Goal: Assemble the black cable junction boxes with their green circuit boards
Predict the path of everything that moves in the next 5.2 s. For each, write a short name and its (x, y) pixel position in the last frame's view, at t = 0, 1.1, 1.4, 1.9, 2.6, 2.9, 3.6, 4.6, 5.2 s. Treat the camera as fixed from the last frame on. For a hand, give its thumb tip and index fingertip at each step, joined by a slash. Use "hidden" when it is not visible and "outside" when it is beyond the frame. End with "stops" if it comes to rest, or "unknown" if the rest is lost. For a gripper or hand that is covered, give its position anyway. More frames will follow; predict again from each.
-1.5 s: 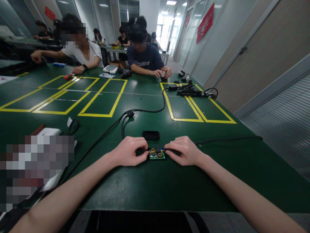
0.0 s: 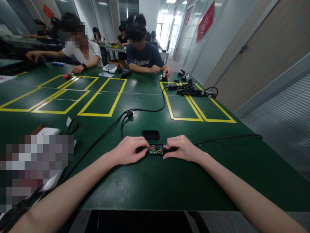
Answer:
black junction box lid: (151, 135) (151, 135) (152, 135) (155, 137) (156, 140) (157, 140) (157, 148) stops
left hand: (146, 149)/(148, 151) (151, 150)/(148, 145) (150, 155)/(152, 139) (150, 154)/(154, 144) (149, 154)/(155, 139) (149, 154)/(156, 138) (149, 153)/(153, 148) (155, 154)/(150, 150) (156, 153)/(154, 145)
right hand: (163, 159)/(169, 153) (161, 147)/(164, 147) (161, 141)/(157, 137) (162, 143)/(161, 139) (162, 142)/(160, 138) (162, 143)/(162, 141) (162, 155)/(162, 148) (158, 153)/(157, 147) (158, 153)/(157, 147)

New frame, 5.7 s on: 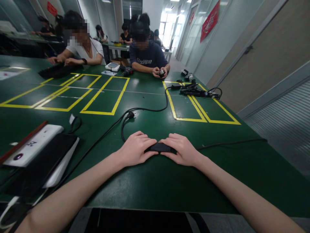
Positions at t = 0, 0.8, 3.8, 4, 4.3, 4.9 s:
green circuit board with black cables: hidden hidden hidden (219, 118) (197, 121) (157, 147)
black junction box lid: (160, 147) (166, 139) hidden hidden hidden hidden
black junction box base: (160, 151) (165, 142) hidden (213, 120) (191, 123) (158, 158)
left hand: (158, 152)/(155, 146) (113, 133)/(101, 115) (158, 170)/(160, 142) (158, 167)/(160, 139) (157, 165)/(161, 138) (155, 155)/(158, 142)
right hand: (161, 153)/(158, 145) (165, 144)/(162, 138) unknown

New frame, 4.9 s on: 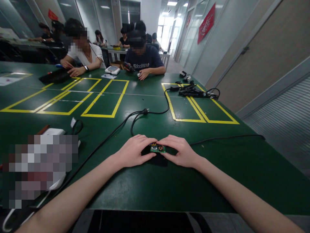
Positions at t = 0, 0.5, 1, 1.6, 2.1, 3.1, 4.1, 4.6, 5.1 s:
green circuit board with black cables: (157, 148) (157, 146) (154, 145) (153, 144) (153, 143) (153, 143) (152, 139) (154, 147) (153, 146)
black junction box base: (159, 160) (159, 160) (159, 160) (159, 160) (159, 160) (159, 160) (159, 160) (159, 160) (154, 151)
left hand: (155, 156)/(158, 143) (153, 150)/(156, 142) (149, 144)/(152, 141) (146, 143)/(148, 140) (146, 141)/(148, 136) (148, 148)/(148, 136) (142, 137)/(142, 139) (142, 145)/(142, 146) (142, 146)/(143, 146)
right hand: (162, 152)/(156, 147) (160, 151)/(158, 131) (159, 150)/(153, 140) (157, 149)/(151, 140) (162, 142)/(157, 137) (160, 149)/(156, 139) (165, 139)/(164, 139) (166, 144)/(165, 146) (164, 145)/(162, 145)

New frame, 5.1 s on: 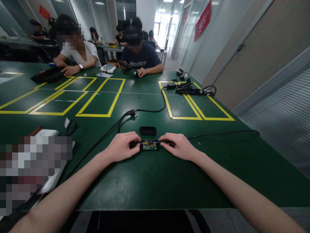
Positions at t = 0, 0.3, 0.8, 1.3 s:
right hand: (161, 143)/(159, 143) (161, 150)/(159, 144) stops

